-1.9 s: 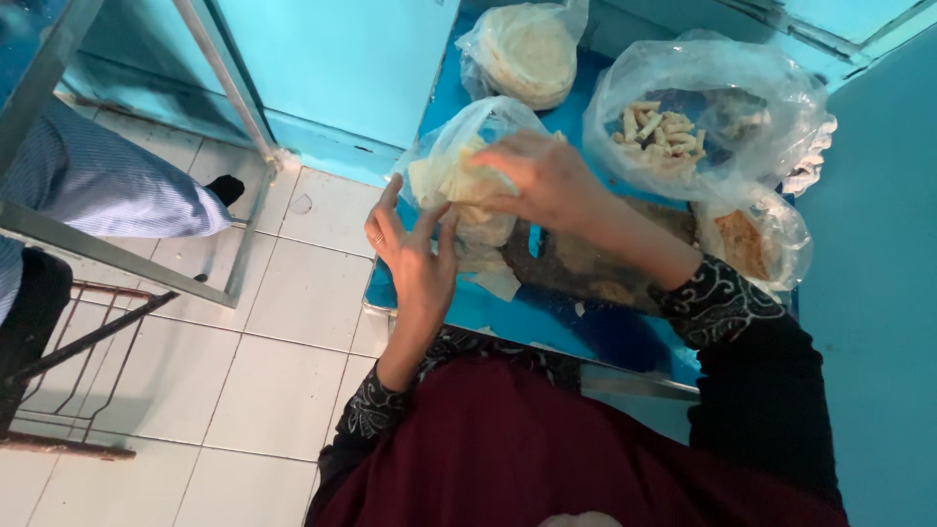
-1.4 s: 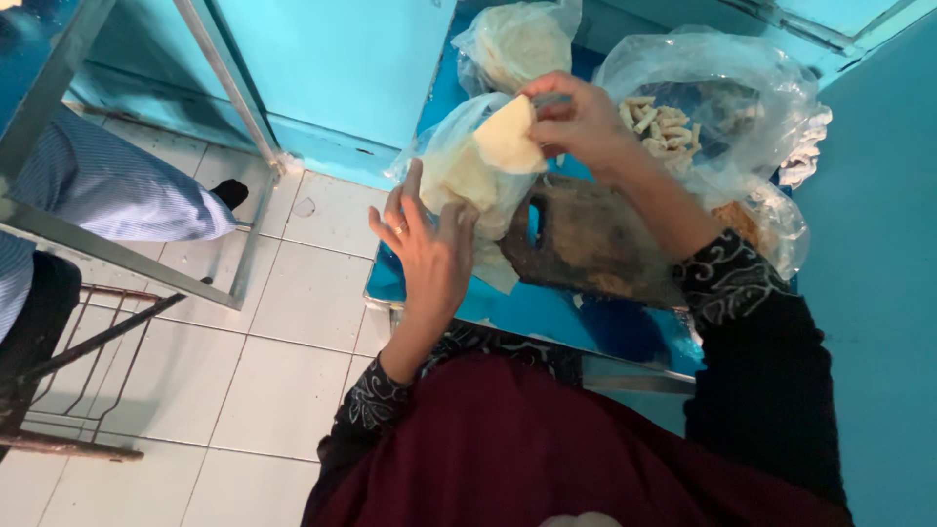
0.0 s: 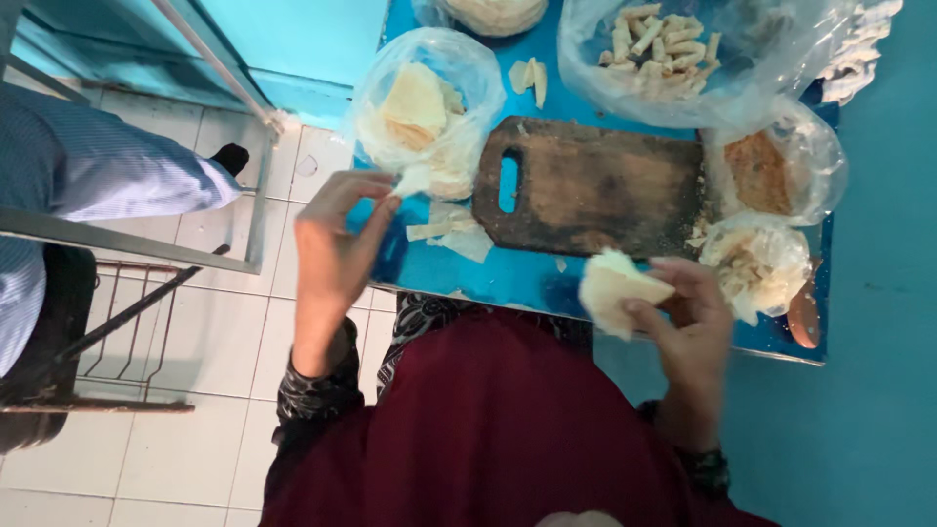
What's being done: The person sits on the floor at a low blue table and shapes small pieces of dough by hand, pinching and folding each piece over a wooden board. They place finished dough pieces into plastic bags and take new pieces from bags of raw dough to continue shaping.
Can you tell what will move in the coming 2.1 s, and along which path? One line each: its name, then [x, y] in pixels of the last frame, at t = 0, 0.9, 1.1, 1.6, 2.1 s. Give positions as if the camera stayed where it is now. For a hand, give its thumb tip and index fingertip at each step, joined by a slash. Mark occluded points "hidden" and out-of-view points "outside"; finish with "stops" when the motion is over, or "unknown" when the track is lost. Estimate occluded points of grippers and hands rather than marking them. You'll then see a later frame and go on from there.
stack of triangular dough wrappers: [618, 290] [592, 292] [599, 297] [580, 293] [556, 278]
thin translucent triangular wrapper: [413, 180] [387, 205] [377, 210] stops
torn wrapper scrap: [466, 239] [466, 239] [466, 239] [431, 219] [434, 253]
left hand: [396, 203]/[389, 197] [378, 220]/[374, 193] [433, 246]/[429, 226] [406, 236]/[417, 234] [422, 262]/[420, 262]
right hand: [626, 302]/[652, 267] [606, 305]/[631, 256] [613, 309]/[639, 264] [597, 303]/[617, 259] [568, 286]/[582, 241]

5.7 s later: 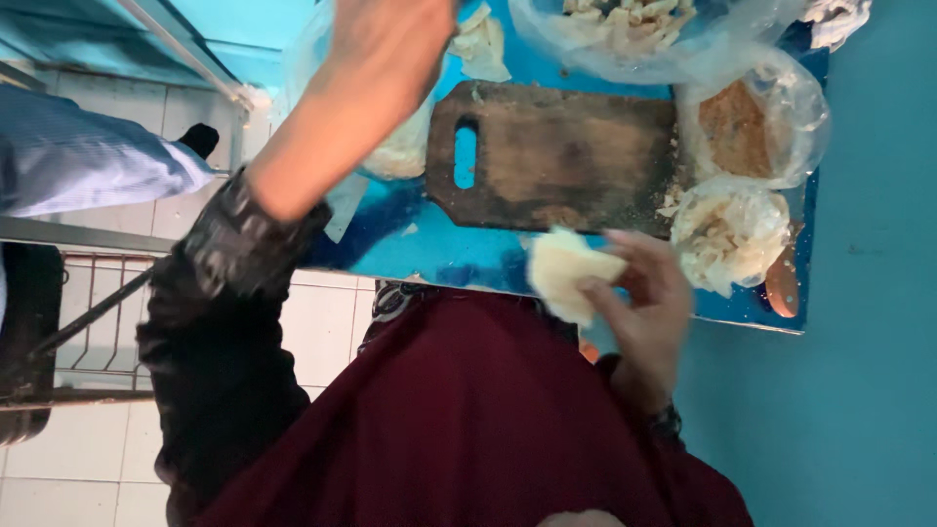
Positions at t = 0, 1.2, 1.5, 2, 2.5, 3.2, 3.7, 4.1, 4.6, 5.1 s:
stack of triangular dough wrappers: [568, 272] [523, 180] [626, 147] [610, 141] [488, 167] [468, 183] [421, 194] [420, 202] [458, 189] [469, 199]
triangular dough wrapper: hidden hidden hidden hidden hidden [493, 196] [571, 137] [492, 146] [505, 138] [505, 138]
triangular dough wrapper: hidden hidden hidden hidden hidden hidden hidden hidden [438, 151] [479, 164]
left hand: [423, 36]/[449, 16] [446, 228]/[432, 177] [441, 217]/[425, 167] [452, 202]/[446, 149] [430, 146]/[487, 155] [478, 199]/[476, 149] [416, 196]/[410, 152] [409, 199]/[408, 163] [470, 200]/[471, 160] [467, 202]/[471, 160]
right hand: [584, 282]/[614, 237] [535, 191]/[555, 156] [632, 138]/[653, 99] [608, 141]/[654, 90] [551, 172]/[558, 151] [520, 184]/[526, 149] [588, 143]/[619, 107] [510, 165]/[524, 119] [507, 196]/[517, 158] [549, 183]/[567, 152]

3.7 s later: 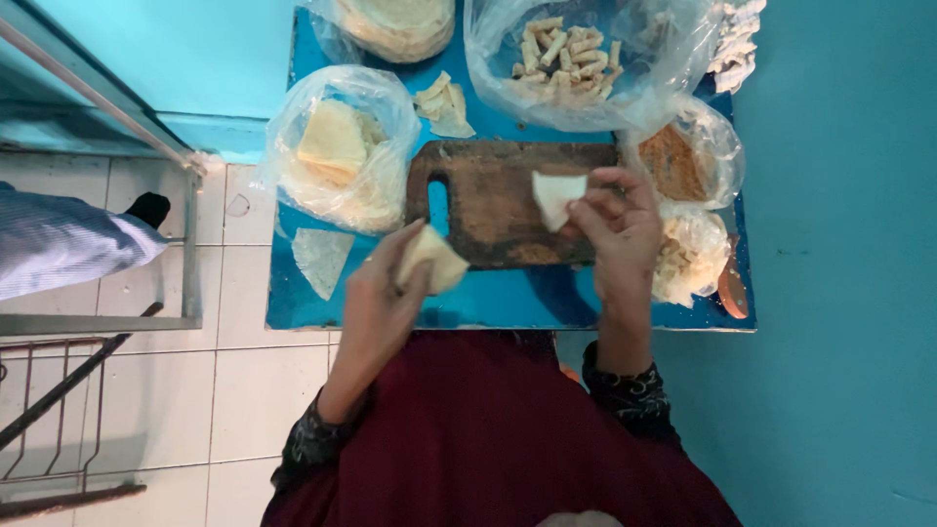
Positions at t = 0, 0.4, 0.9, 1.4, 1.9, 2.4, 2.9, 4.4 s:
stack of triangular dough wrappers: [430, 261] [433, 269] [465, 254] [477, 262] [426, 272] [423, 285] [418, 296] [431, 292]
triangular dough wrapper: [556, 198] [494, 213] [473, 195] stops
triangular dough wrapper: hidden hidden [488, 242] [520, 246] [490, 234] [489, 221] stops
left hand: [427, 263]/[416, 224] [422, 267]/[416, 234] [478, 262]/[472, 226] [475, 264]/[473, 226] [415, 277]/[411, 238] [407, 292]/[403, 250] [401, 302]/[403, 262] [411, 295]/[412, 259]
right hand: [573, 202]/[595, 170] [509, 228]/[519, 188] [507, 254]/[512, 220] [543, 239]/[554, 210] [495, 248]/[499, 238] [479, 200]/[475, 169] [474, 207]/[467, 172] [483, 243]/[480, 220]

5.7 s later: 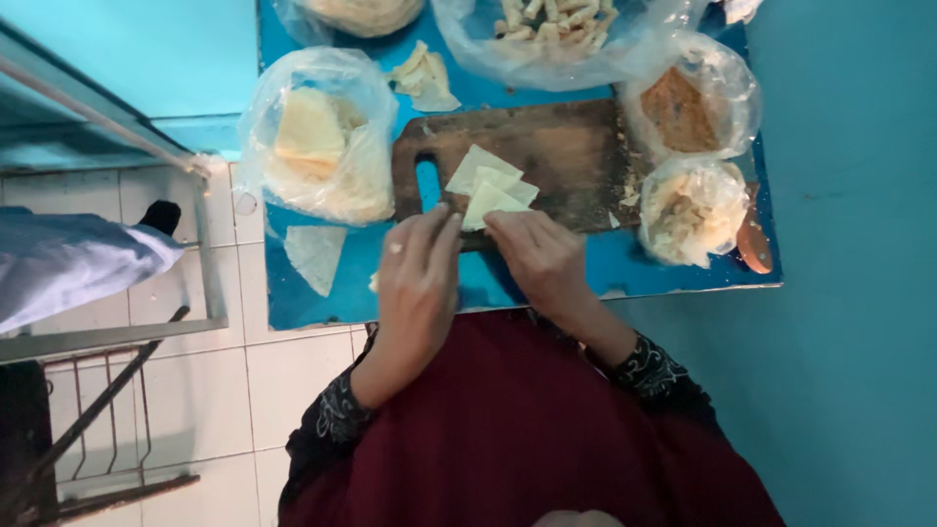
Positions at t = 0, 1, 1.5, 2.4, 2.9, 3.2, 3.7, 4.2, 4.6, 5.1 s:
left hand: [446, 251]/[451, 215] [505, 240]/[487, 207] [500, 245]/[480, 208] [501, 248]/[475, 211] [500, 238]/[474, 203] [500, 241]/[475, 202] [501, 243]/[475, 206] [506, 249]/[473, 211] [504, 255]/[474, 218] [502, 256]/[472, 215]
right hand: [490, 231]/[491, 216] [667, 221]/[668, 228] [689, 230]/[651, 228] [591, 229]/[545, 200] [512, 193]/[460, 161] [516, 173]/[461, 143] [524, 177]/[478, 122] [697, 217]/[676, 195] [692, 223]/[655, 215] [701, 227]/[662, 213]

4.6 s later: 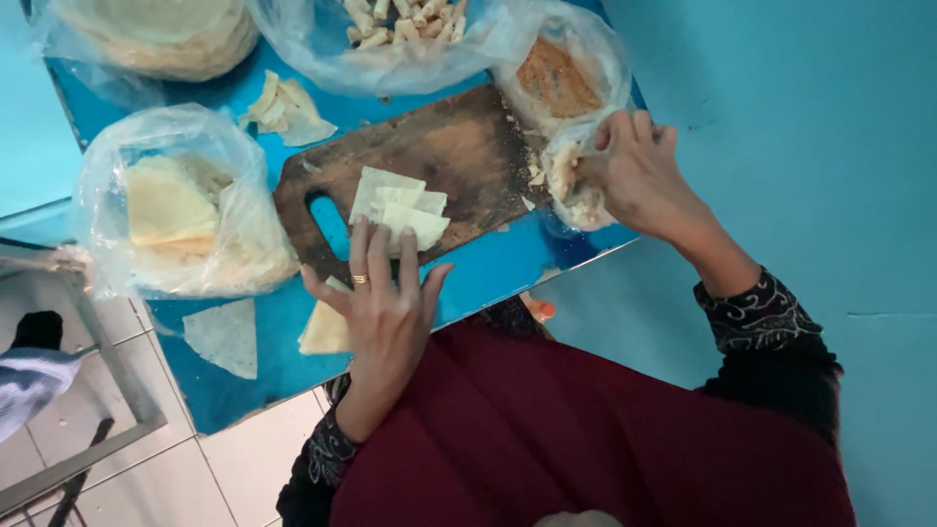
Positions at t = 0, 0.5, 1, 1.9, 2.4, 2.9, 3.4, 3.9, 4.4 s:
right hand: [612, 178]/[577, 179] [622, 180]/[583, 176] [638, 180]/[604, 196] [625, 196]/[592, 209] [441, 195]/[394, 173] [418, 175]/[359, 146] [418, 160]/[353, 157] [409, 165]/[351, 148] [451, 233]/[410, 205]

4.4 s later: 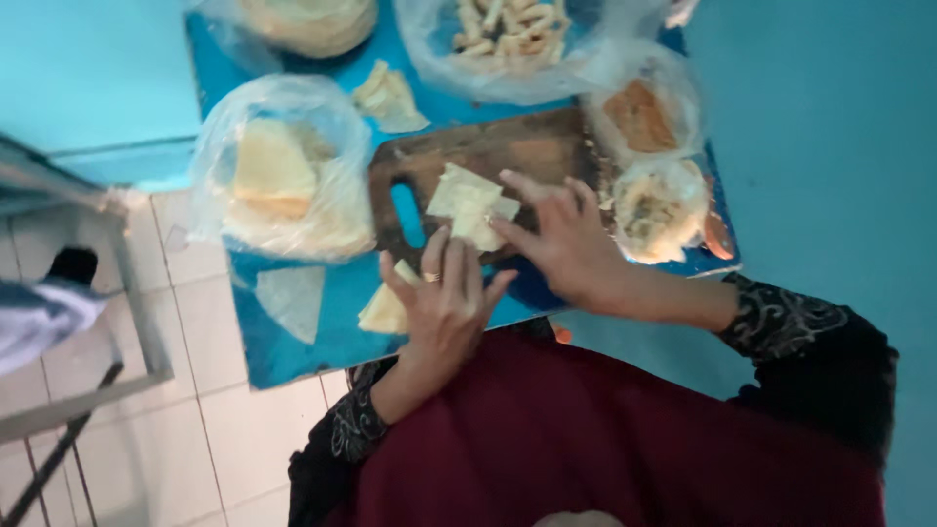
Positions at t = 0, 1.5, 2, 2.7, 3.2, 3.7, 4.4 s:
plastic bag of brown filling: [644, 108] [644, 108] [661, 128] [653, 118] stops
left hand: [508, 273]/[466, 250] [518, 279]/[497, 272] [512, 280]/[491, 269] [470, 257]/[454, 257] [456, 265]/[446, 257] [452, 271]/[443, 264] [458, 260]/[452, 255]
right hand: [521, 248]/[492, 214] [638, 54]/outside [660, 95]/[634, 61] [641, 121]/[651, 84] [622, 140]/[641, 104] [498, 241]/[504, 198] [538, 236]/[548, 200]

